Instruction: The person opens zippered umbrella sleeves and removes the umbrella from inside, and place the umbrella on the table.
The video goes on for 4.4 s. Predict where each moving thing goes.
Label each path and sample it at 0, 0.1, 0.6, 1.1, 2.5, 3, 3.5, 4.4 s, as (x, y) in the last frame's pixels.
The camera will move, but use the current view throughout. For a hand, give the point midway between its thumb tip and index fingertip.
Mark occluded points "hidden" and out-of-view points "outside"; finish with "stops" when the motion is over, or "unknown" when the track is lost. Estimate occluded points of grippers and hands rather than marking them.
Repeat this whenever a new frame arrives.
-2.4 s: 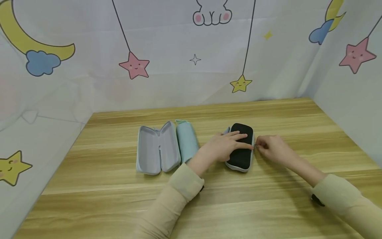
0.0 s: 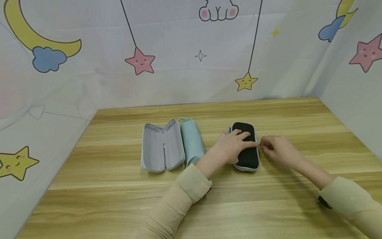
right hand: (257, 148) (257, 148) (257, 148) (257, 149) (258, 153) (258, 156) (258, 158) (259, 162)

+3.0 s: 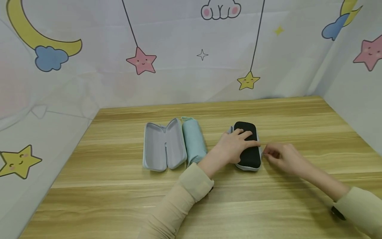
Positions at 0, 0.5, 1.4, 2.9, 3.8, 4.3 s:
right hand: (260, 156) (260, 158) (260, 162) (267, 166) (270, 168) (271, 168)

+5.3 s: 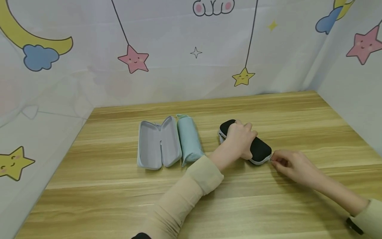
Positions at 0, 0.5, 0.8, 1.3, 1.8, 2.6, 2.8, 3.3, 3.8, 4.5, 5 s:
left hand: (247, 142) (247, 142) (247, 140) (244, 137) (243, 139) (243, 139) (243, 139) (243, 138) (243, 138) (243, 137) (239, 136)

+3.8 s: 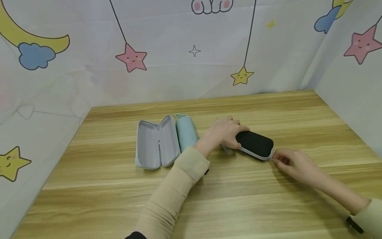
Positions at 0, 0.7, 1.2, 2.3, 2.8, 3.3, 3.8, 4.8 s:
left hand: (242, 137) (242, 136) (237, 135) (233, 136) stops
right hand: (268, 162) (269, 161) (270, 160) (270, 162) (269, 161) (266, 162) (265, 163) (260, 163)

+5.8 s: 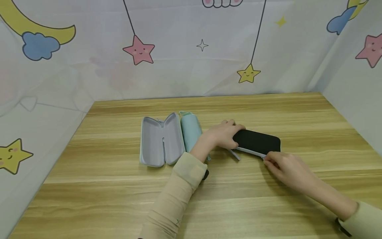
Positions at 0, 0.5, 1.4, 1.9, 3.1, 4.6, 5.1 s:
right hand: (260, 162) (253, 165) (262, 156) (263, 156) (268, 151) (263, 154) (260, 154)

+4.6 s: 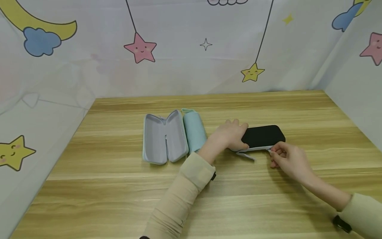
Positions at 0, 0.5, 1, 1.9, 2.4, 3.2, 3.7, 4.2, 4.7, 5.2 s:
right hand: (266, 153) (262, 153) (259, 153) (255, 154) (252, 155) (250, 155) (253, 155) (262, 150) (271, 140) (273, 137)

